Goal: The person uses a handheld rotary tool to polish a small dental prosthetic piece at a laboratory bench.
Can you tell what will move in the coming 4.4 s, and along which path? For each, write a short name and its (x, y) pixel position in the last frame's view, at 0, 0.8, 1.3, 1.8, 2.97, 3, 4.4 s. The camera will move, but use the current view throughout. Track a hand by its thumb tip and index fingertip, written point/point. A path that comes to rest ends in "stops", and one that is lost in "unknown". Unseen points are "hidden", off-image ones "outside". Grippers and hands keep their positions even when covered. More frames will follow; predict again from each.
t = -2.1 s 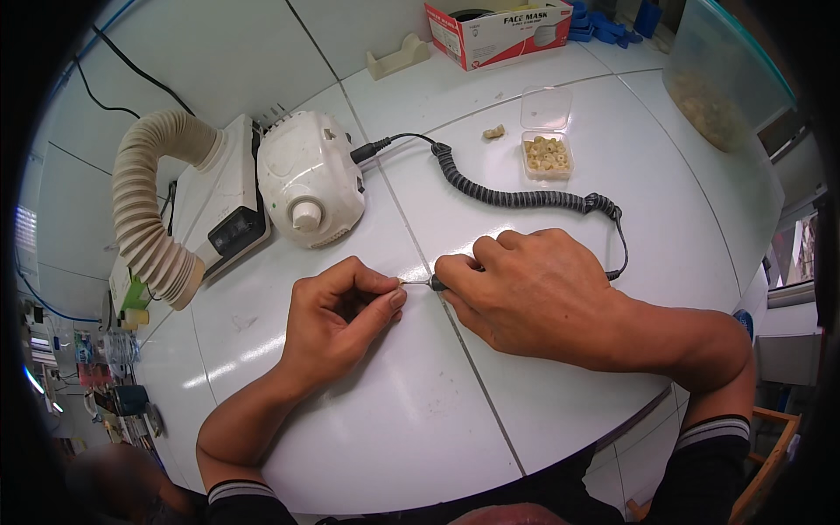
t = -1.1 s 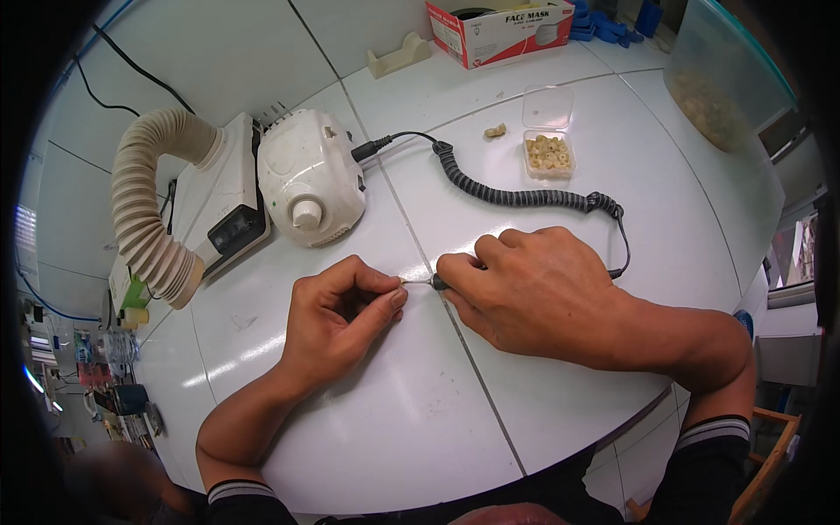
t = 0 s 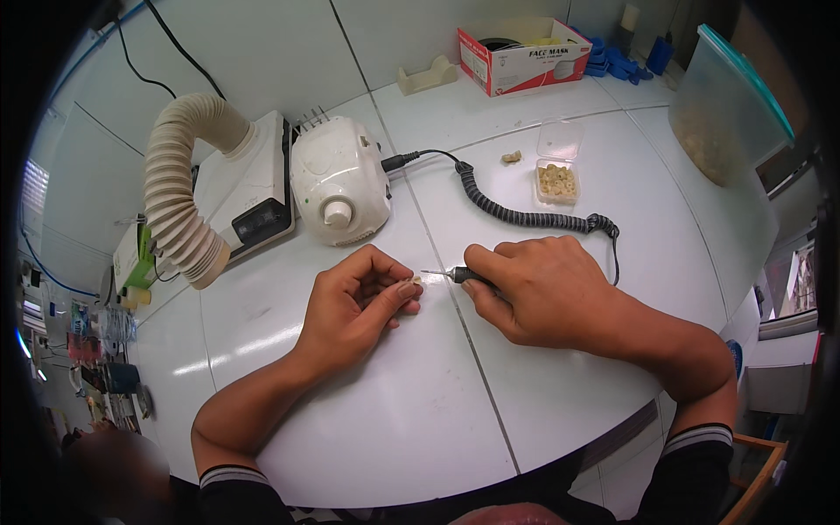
black rotary handpiece with coiled cord: (465, 274) (467, 270) (469, 284) (465, 290) stops
small ivory dental prosthetic piece: (416, 281) (417, 278) (422, 290) (427, 294) stops
left hand: (408, 288)/(407, 282) (417, 290)/(411, 271) (425, 304)/(427, 278) (430, 310)/(433, 285) stops
right hand: (476, 289)/(489, 277) (476, 284)/(488, 270) (477, 298)/(485, 279) (473, 303)/(485, 286) stops

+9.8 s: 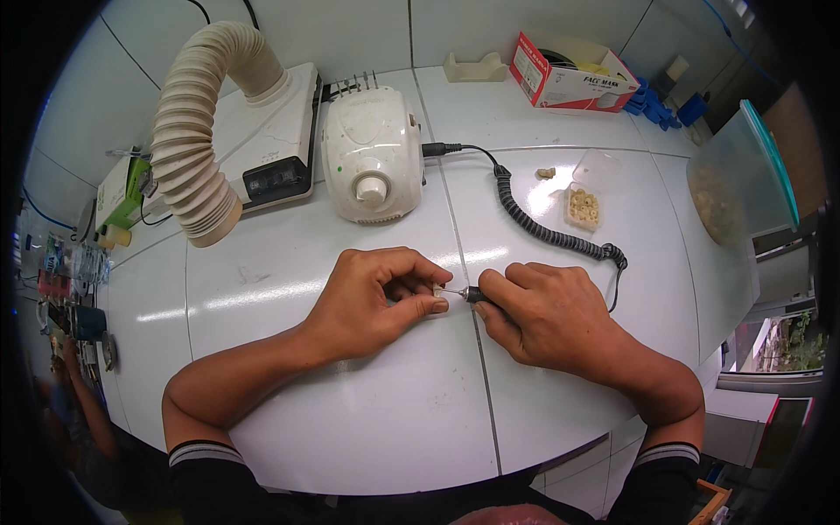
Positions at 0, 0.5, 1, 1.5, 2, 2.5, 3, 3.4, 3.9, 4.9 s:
black rotary handpiece with coiled cord: (476, 294) (476, 294) (476, 294) (476, 297) (474, 299) (498, 286) (502, 285) (491, 306) (490, 313) (484, 311)
right hand: (484, 311)/(497, 294) (484, 311)/(496, 295) (485, 311)/(496, 296) (484, 313)/(496, 296) (485, 314)/(496, 298) (500, 302)/(508, 288) (504, 297)/(512, 291) (493, 320)/(506, 304) (491, 327)/(504, 309) (487, 324)/(502, 309)

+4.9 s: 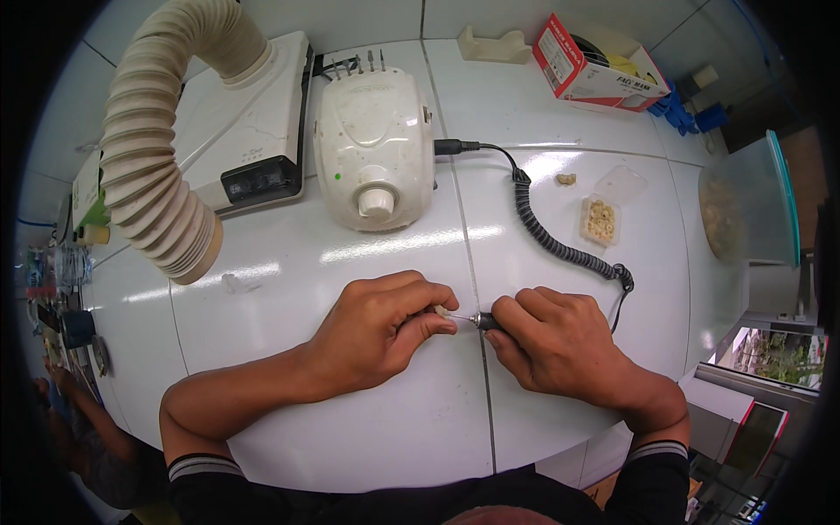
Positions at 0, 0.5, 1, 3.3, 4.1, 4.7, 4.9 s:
black rotary handpiece with coiled cord: (488, 322) (488, 321) (488, 321) (487, 321) (492, 321) (486, 304) (483, 302)
small ivory dental prosthetic piece: (442, 311) (441, 311) (440, 311) (438, 311) (439, 311) (441, 292) (442, 292)
left hand: (443, 324)/(451, 308) (444, 324)/(450, 308) (443, 323)/(448, 308) (443, 324)/(448, 307) (441, 325)/(451, 303) (434, 301)/(452, 283) (435, 299)/(453, 283)
right hand: (490, 336)/(507, 321) (490, 334)/(506, 320) (490, 336)/(506, 319) (489, 335)/(505, 319) (492, 334)/(506, 319) (491, 322)/(505, 306) (488, 321)/(504, 304)

